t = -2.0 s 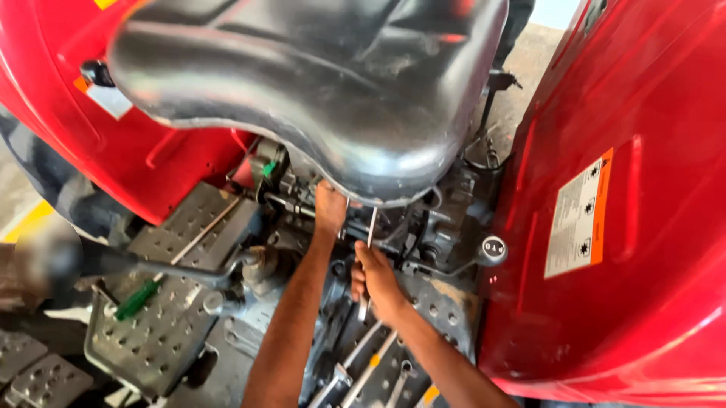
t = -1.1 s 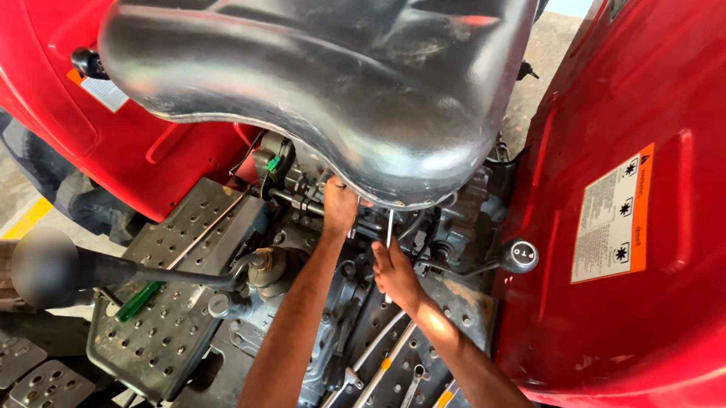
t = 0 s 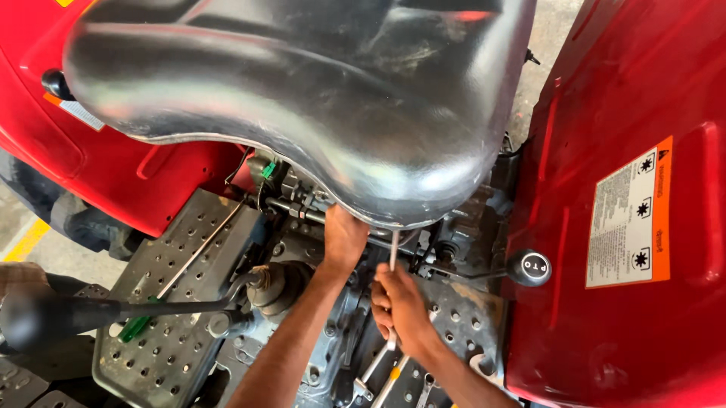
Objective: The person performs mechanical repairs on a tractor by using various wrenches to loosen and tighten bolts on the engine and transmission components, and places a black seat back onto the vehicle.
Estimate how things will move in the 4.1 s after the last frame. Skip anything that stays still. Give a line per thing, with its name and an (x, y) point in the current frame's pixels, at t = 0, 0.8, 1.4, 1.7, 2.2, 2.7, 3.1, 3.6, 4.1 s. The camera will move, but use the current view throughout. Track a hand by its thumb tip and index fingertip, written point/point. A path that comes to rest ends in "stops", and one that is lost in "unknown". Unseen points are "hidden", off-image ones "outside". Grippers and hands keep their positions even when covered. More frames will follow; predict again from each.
long offset ring spanner: (392, 278) (383, 265) (369, 266) (372, 273) stops
small combination wrench: (423, 396) (423, 396) (423, 396) (423, 396) (423, 396) outside (475, 359) (461, 225) hidden
right hand: (383, 264)/(379, 278) (367, 263)/(370, 265) (376, 254)/(373, 275) (382, 246)/(359, 252) (406, 400)/(408, 388) (416, 394)/(424, 388) (433, 342)/(420, 306) (453, 194)/(447, 185) (381, 253)/(361, 253)

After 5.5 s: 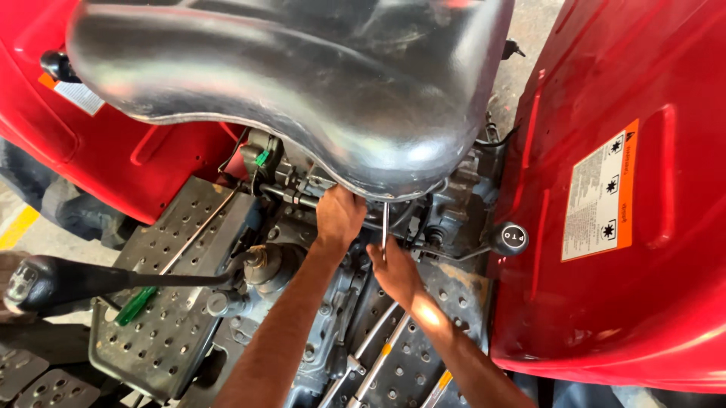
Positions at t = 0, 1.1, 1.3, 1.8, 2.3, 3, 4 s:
long offset ring spanner: (385, 238) (380, 243) (377, 244) (370, 248) (385, 253) (393, 239) (374, 235)
right hand: (371, 245)/(381, 248) (364, 273)/(363, 267) (359, 273)/(362, 269) (367, 253)/(363, 272) (376, 265)/(368, 282) (381, 249)/(381, 257) (373, 250)/(366, 275)

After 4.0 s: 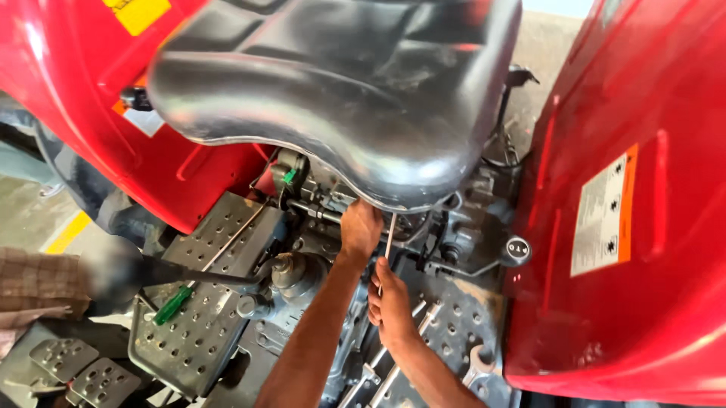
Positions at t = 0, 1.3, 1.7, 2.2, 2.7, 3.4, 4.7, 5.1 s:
long offset ring spanner: (388, 252) (402, 279) (347, 251) (314, 222) (288, 204) (284, 182) (302, 221) (277, 172)
left hand: (376, 204)/(374, 203) (333, 195)/(325, 189) (292, 162)/(293, 149) (301, 159)/(304, 156) (301, 162)/(308, 160) (301, 175)/(299, 160) (297, 163)/(307, 161) (300, 170)/(308, 161)
right hand: (387, 263)/(379, 286) (390, 292)/(381, 301) (343, 265)/(336, 273) (306, 220)/(306, 229) (286, 188)/(280, 199) (299, 150)/(284, 157) (295, 187)/(294, 196) (305, 147)/(294, 149)

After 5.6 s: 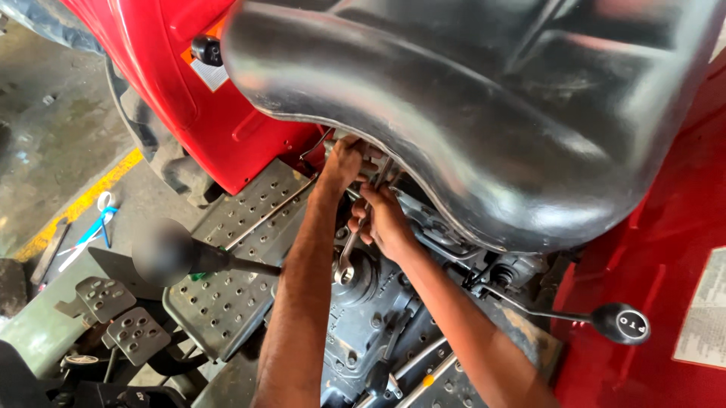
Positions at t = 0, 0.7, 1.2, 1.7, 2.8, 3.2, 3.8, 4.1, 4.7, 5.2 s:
long offset ring spanner: (363, 219) (349, 216) (339, 164) (371, 227) (351, 202) (378, 221) (362, 219) (364, 210) (346, 171) (377, 221)
left hand: (363, 146)/(374, 148) (364, 148)/(372, 148) (356, 152)/(364, 139) (364, 136)/(369, 130) (361, 145)/(366, 142) (365, 138)/(371, 139) (358, 149)/(362, 141) (362, 153)/(369, 144) (363, 161)/(370, 149) (367, 146)/(372, 148)
right hand: (365, 187)/(356, 184) (359, 174)/(359, 184) (375, 136)/(366, 144) (375, 186)/(372, 194) (380, 161)/(372, 171) (372, 194)/(369, 200) (364, 179)/(360, 188) (363, 177)/(358, 187) (369, 142)/(365, 150) (373, 194)/(369, 201)

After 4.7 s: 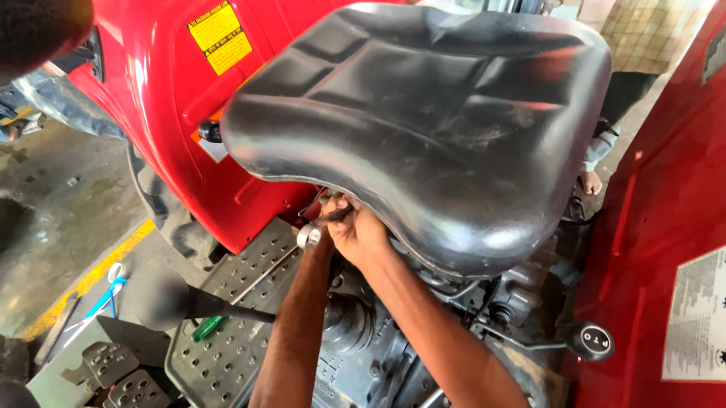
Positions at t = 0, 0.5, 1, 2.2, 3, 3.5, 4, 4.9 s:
long offset ring spanner: (331, 218) (364, 263) (362, 264) (327, 231) (359, 263) (354, 259) (340, 260) (341, 217)
left hand: (352, 207)/(358, 196) (353, 193)/(358, 195) (353, 193)/(358, 194) (333, 218)/(349, 214) (351, 188)/(358, 193) (355, 192)/(361, 189) (350, 194)/(359, 191) (358, 211)/(362, 202)
right hand: (351, 190)/(347, 197) (359, 238)/(355, 244) (366, 229)/(356, 247) (362, 202)/(354, 214) (363, 237)/(359, 258) (359, 227)/(354, 250) (362, 221)/(350, 237) (360, 195)/(355, 198)

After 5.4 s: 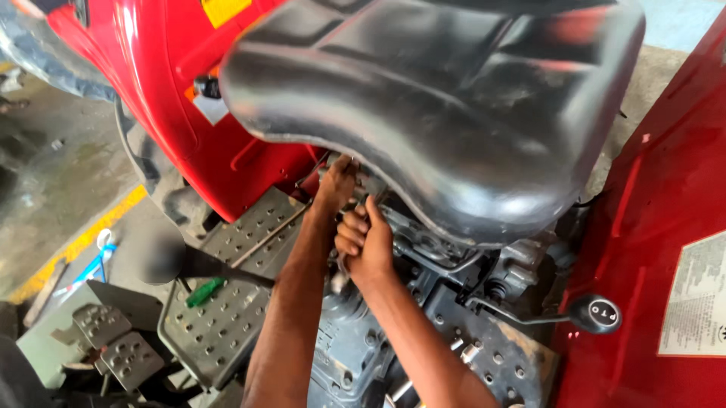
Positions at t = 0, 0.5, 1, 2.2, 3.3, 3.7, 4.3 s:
long offset ring spanner: (355, 232) (367, 228) (360, 227) (351, 167) (356, 204) (349, 210) (350, 181)
left hand: (355, 161)/(361, 161) (348, 183)/(348, 180) (335, 215)/(336, 220) (341, 208)/(338, 186) (347, 207)/(343, 192) (352, 205)/(351, 194) (352, 203)/(346, 195)
right hand: (375, 193)/(365, 211) (371, 202)/(364, 222) (369, 195)/(361, 214) (369, 154)/(351, 170) (364, 178)/(358, 191) (361, 183)/(355, 193) (370, 158)/(356, 167)

